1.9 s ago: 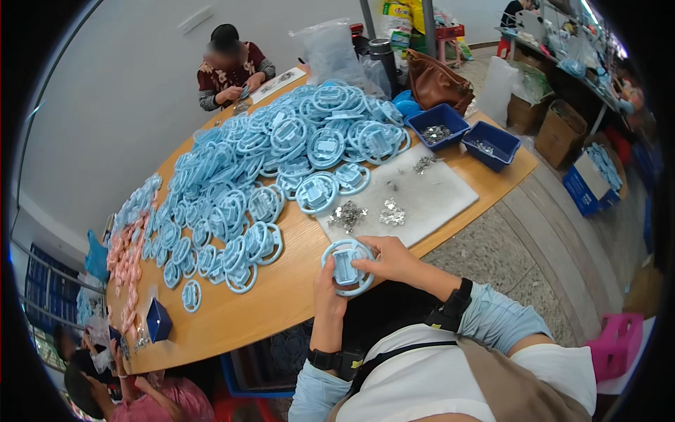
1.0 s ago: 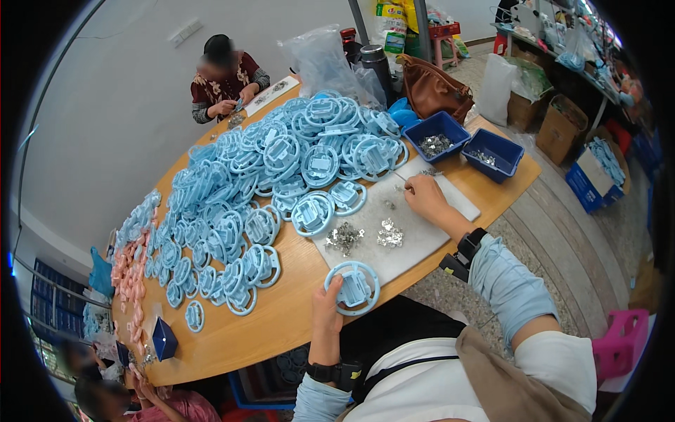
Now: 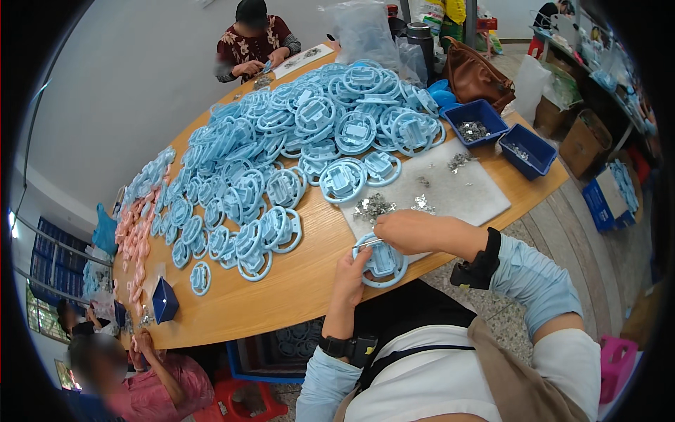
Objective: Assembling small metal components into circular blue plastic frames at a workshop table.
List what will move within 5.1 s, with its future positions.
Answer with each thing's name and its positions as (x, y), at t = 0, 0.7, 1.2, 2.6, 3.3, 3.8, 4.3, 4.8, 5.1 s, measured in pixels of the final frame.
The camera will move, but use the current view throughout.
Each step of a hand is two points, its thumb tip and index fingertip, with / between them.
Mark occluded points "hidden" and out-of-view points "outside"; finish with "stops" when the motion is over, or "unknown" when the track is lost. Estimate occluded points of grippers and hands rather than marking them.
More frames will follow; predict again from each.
light blue plastic wheel frame: (248, 237) (248, 237) (248, 237) (248, 237) (242, 256) (350, 260) (366, 259) stops
thin metal hand tool: (369, 242) (381, 239) (386, 231) (385, 289) (380, 299) (401, 199) (382, 239) (375, 249) (373, 254)
left hand: (368, 248)/(373, 246) (367, 246)/(373, 243) (364, 253)/(369, 248) (235, 247)/(247, 245) (224, 258)/(230, 258) (343, 255)/(340, 247) (362, 255)/(361, 246) (359, 247)/(361, 245) (358, 248)/(360, 246)
right hand: (393, 240)/(388, 237) (387, 248)/(385, 240) (380, 253)/(380, 234) (389, 281)/(387, 272) (385, 285)/(387, 279) (402, 206)/(400, 203) (379, 242)/(377, 237) (377, 253)/(371, 246) (373, 258)/(368, 249)

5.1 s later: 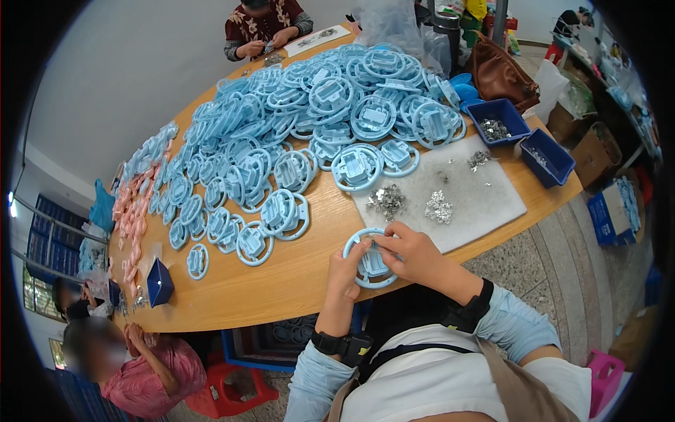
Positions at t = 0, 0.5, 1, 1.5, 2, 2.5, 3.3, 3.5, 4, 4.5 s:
thin metal hand tool: (385, 249) (381, 231) (388, 237) (395, 244) (403, 250) (424, 216) (400, 226) (395, 225) (379, 224) (372, 237)
left hand: (369, 241)/(370, 239) (369, 249)/(368, 242) (369, 249)/(367, 240) (369, 249)/(369, 242) (353, 249)/(352, 239) (369, 251)/(373, 241) (365, 253)/(364, 242) stops
right hand: (384, 253)/(380, 243) (386, 242)/(383, 219) (398, 270)/(382, 246) (395, 272)/(383, 246) (401, 255)/(399, 230) (426, 222)/(421, 210) (385, 233)/(387, 229) (381, 235)/(383, 231) (378, 238)/(380, 235) (377, 242)/(378, 237)

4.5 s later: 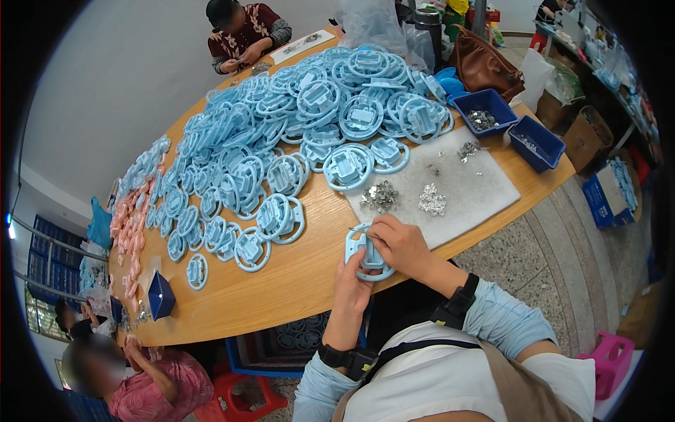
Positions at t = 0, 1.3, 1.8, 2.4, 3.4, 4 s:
light blue plastic wheel frame: (371, 252) (359, 245) (358, 247) (383, 258) (378, 252) (381, 251)
thin metal hand tool: (368, 234) hidden hidden (395, 230) (436, 148) (383, 237)
left hand: (362, 250)/(361, 241) (353, 244)/(350, 233) (345, 240)/(347, 231) (368, 247)/(375, 242) (365, 239)/(370, 237) (370, 241)/(373, 237)
right hand: (373, 239)/(374, 233) (376, 260)/(364, 233) (380, 245)/(370, 221) (399, 240)/(389, 223) (442, 153)/(442, 152) (389, 242)/(387, 235)

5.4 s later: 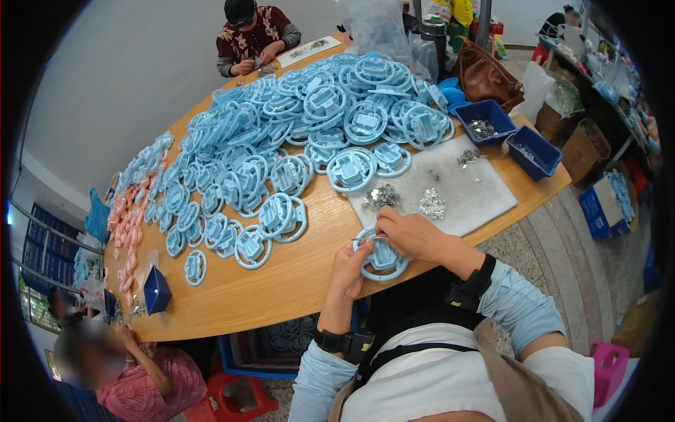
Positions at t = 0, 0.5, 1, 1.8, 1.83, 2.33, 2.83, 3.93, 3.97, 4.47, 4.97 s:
light blue plastic wheel frame: (381, 253) (380, 253) (379, 253) (379, 253) (379, 253) (382, 252) (381, 253) (381, 256) (381, 258) (351, 304) hidden
thin metal hand tool: (369, 237) (369, 229) (367, 231) (380, 238) (383, 237) (392, 225) (373, 228) (394, 223) (394, 223) (353, 263) (350, 267)
left hand: (370, 242)/(373, 239) (370, 241)/(374, 237) (369, 240)/(375, 238) (369, 241)/(375, 238) (369, 241)/(375, 238) (372, 241)/(376, 238) (371, 241)/(376, 238) (372, 246)/(373, 239) (371, 247)/(372, 240) (346, 295)/(351, 289) (246, 335)/(245, 331)
right hand: (383, 240)/(384, 231) (385, 233)/(388, 226) (385, 236)/(387, 227) (385, 244)/(386, 238) (386, 243)/(387, 236) (389, 241)/(389, 234) (386, 240)/(386, 233) (387, 244)/(388, 226) (386, 246)/(387, 227) (356, 297)/(354, 277) (361, 283)/(359, 274)

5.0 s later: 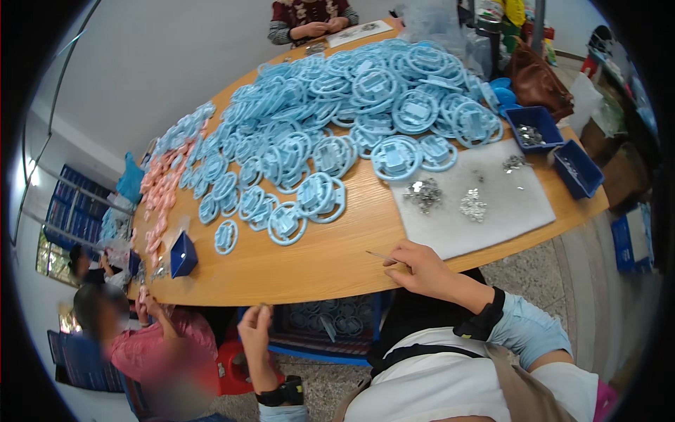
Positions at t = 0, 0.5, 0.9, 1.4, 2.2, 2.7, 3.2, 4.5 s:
light blue plastic wheel frame: (287, 223) (290, 222) (290, 225) (348, 240) (421, 253) stops
thin metal hand tool: (384, 257) (424, 202) (423, 226) (425, 222) (441, 217) (411, 241) (417, 235) (411, 228)
left hand: (267, 309)/(267, 305) (287, 235)/(272, 213) (292, 235)/(273, 212) (349, 256)/(326, 226) (420, 273)/(406, 231) (418, 271)/(409, 237) (421, 273)/(411, 238) (423, 272)/(416, 236)
right hand: (391, 275)/(391, 266) (431, 214)/(434, 212) (447, 233)/(447, 230) (436, 233)/(438, 230) (443, 233)/(444, 229) (423, 247)/(425, 242) (426, 244)/(421, 238) (422, 241)/(422, 238)

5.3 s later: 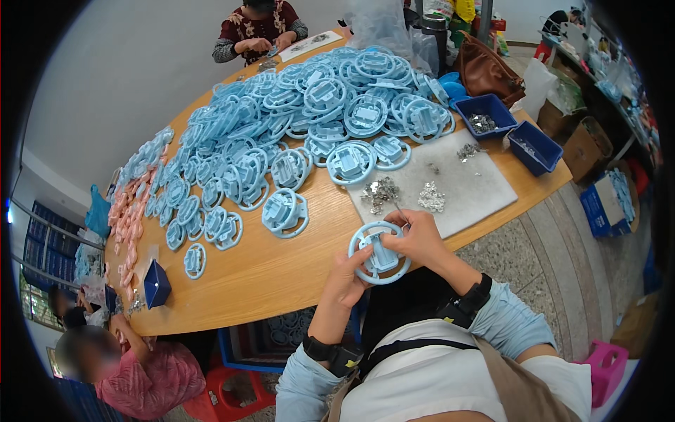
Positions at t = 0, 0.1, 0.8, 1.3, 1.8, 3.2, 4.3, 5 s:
light blue plastic wheel frame: (380, 252) (378, 252) (366, 247) (359, 244) (381, 270) (362, 249) stops
thin metal hand tool: (401, 213) (398, 213) hidden hidden (403, 237) (415, 202) (353, 229) hidden
left hand: (372, 251)/(373, 240) (375, 249)/(374, 237) (364, 244)/(360, 232) (356, 245)/(353, 233) (374, 261)/(377, 255) (358, 252)/(354, 239) (360, 243)/(362, 232) (360, 243)/(360, 231)
right hand: (386, 238)/(389, 224) (385, 236)/(389, 225) (390, 258)/(374, 235) (387, 252)/(375, 230) (401, 250)/(389, 239) (415, 212)/(416, 208) (367, 238)/(368, 231) (378, 242)/(368, 221)

